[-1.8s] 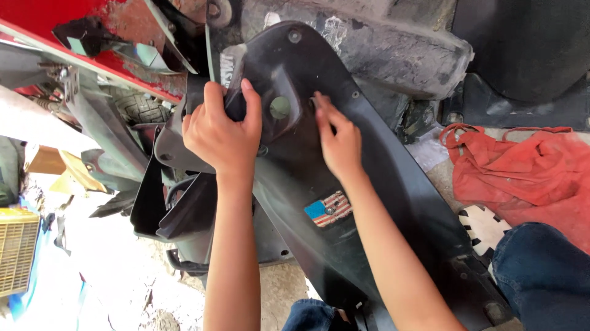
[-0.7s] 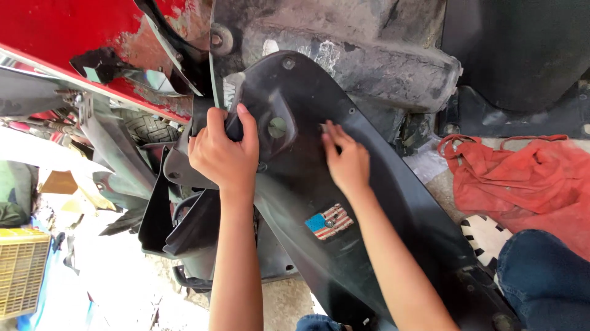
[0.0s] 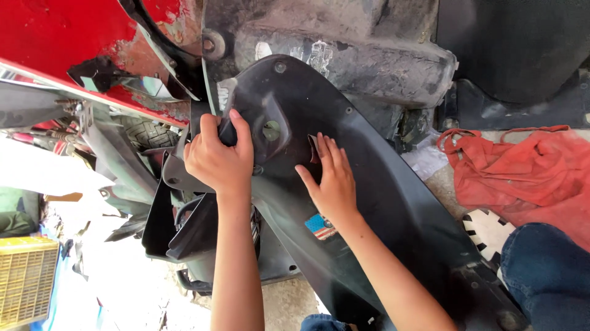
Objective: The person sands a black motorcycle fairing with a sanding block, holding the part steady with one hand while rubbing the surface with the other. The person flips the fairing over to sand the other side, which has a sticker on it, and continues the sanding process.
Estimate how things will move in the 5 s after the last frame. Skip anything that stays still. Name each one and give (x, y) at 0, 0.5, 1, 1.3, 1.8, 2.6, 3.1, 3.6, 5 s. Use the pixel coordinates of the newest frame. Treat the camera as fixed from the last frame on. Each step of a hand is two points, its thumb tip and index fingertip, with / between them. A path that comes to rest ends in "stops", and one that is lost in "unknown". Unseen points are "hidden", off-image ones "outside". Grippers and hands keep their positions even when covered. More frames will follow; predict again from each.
small gray sanding block: (315, 147) (308, 154) (323, 140) (317, 142) (340, 158) (362, 160) (364, 157) (341, 163) (345, 166)
left hand: (230, 111)/(220, 126) (230, 110)/(220, 129) (230, 111)/(221, 129) (231, 110)/(221, 127) (254, 130)/(225, 118) (303, 152)/(278, 126) (301, 149)/(277, 125) (304, 147)/(282, 123) (307, 144)/(289, 122)
right hand: (298, 167)/(321, 133) (316, 158)/(318, 139) (321, 150)/(319, 132) (318, 156)/(315, 136) (344, 162)/(342, 145) (356, 172)/(360, 154) (362, 161)/(366, 150) (340, 172)/(337, 158) (339, 173)/(342, 155)

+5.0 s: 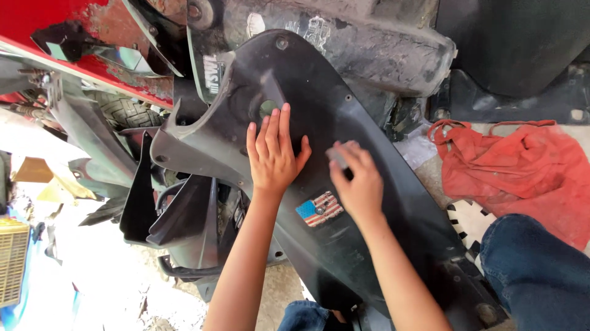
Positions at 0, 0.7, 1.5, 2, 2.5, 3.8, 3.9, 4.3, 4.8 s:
small gray sanding block: (338, 156) (333, 149) (354, 160) (344, 173) (351, 169) (356, 176) (372, 172) (375, 180) (368, 190)
right hand: (332, 164)/(336, 145) (334, 157)/(333, 140) (354, 165)/(357, 149) (341, 182)/(345, 164) (356, 169)/(352, 157) (350, 185)/(358, 168) (364, 180)/(372, 166) (365, 187)/(373, 174) (360, 194)/(369, 183)

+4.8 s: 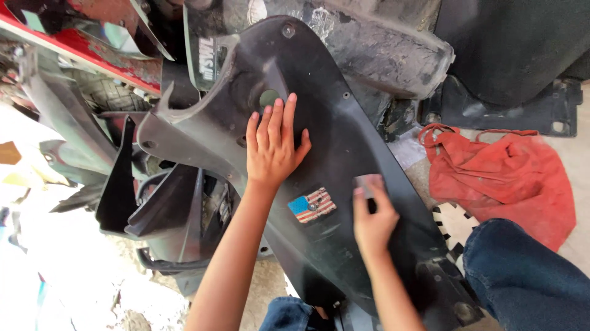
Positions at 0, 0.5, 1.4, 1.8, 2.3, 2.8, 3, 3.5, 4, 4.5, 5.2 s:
small gray sanding block: (368, 185) (354, 187) (356, 183) (347, 185) (355, 168) (364, 140) (342, 151) (348, 129) (345, 119) (340, 136) (363, 160)
right hand: (359, 189)/(368, 178) (351, 194)/(360, 181) (350, 193)/(359, 182) (342, 194)/(350, 182) (343, 176)/(354, 161) (354, 149)/(361, 133) (341, 157)/(343, 142) (346, 137)/(345, 122) (345, 124)/(345, 111) (344, 135)/(340, 123) (363, 161)/(368, 147)

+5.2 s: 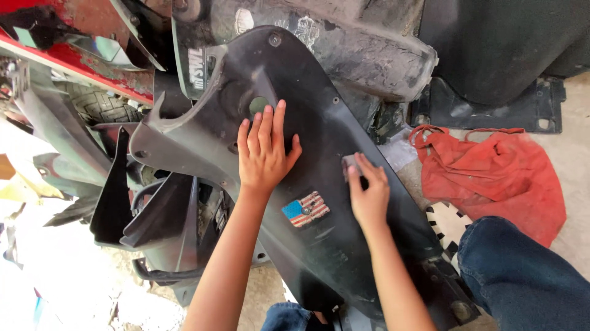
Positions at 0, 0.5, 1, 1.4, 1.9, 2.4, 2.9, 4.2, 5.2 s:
small gray sanding block: (351, 165) (354, 170) (362, 171) (347, 168) (339, 155) (318, 152) (306, 156) (304, 184) (338, 185)
left hand: (293, 130)/(280, 103) (293, 129)/(281, 102) (293, 129)/(280, 102) (292, 128)/(279, 101) (292, 128)/(280, 101) (292, 128)/(280, 102) (291, 129)/(281, 103) (292, 129)/(282, 102) (285, 151)/(216, 142)
right hand: (351, 166)/(356, 153) (349, 177)/(357, 161) (355, 177)/(360, 162) (334, 182)/(339, 164) (326, 170)/(329, 152) (309, 167)/(312, 148) (298, 172)/(301, 154) (295, 199)/(303, 181) (330, 193)/(340, 178)

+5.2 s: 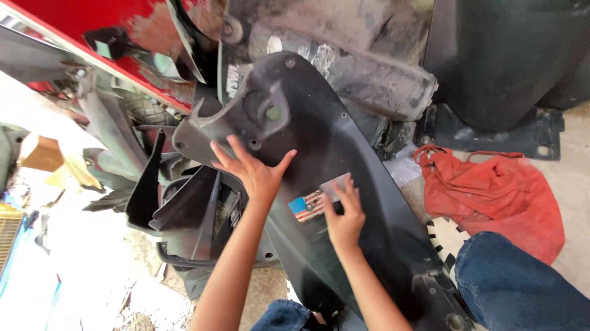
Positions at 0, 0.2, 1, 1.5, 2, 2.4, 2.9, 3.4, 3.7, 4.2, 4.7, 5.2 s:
small gray sanding block: (336, 187) (338, 191) (354, 180) (325, 181) (315, 180) (328, 187) (333, 188) (354, 188) (326, 204) (338, 210) (364, 209) (366, 214)
left hand: (294, 152)/(240, 134) (300, 155)/(230, 154) (304, 177)/(247, 163) (298, 181)/(247, 170) (297, 179)/(249, 170) (294, 178)/(249, 172) (293, 177)/(249, 172) stops
right hand: (327, 194)/(338, 182) (328, 201)/(337, 188) (347, 188)/(352, 174) (325, 187)/(327, 170) (314, 188)/(316, 172) (325, 195)/(328, 179) (331, 195)/(334, 181) (344, 196)/(348, 183) (325, 214)/(327, 200) (337, 217)/(341, 204) (349, 216)/(358, 205) (356, 218)/(364, 207)

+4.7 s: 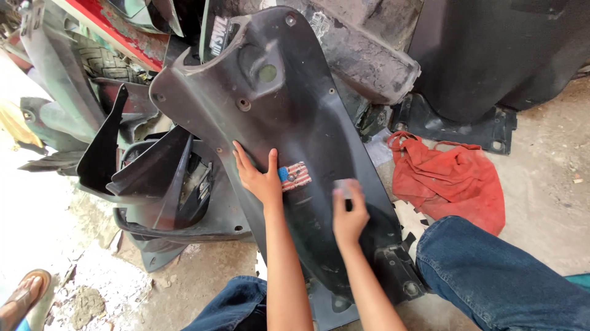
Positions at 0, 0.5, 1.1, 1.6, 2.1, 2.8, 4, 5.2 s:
small gray sanding block: (344, 188) (345, 193) (350, 199) (333, 203) (341, 206) (347, 207) (326, 209) (339, 200)
right hand: (329, 194)/(338, 184) (335, 196)/(344, 186) (335, 204)/(346, 192) (330, 209)/(344, 195) (339, 210)/(348, 203) (338, 214)/(345, 202) (326, 217)/(330, 205) (333, 205)/(343, 194)

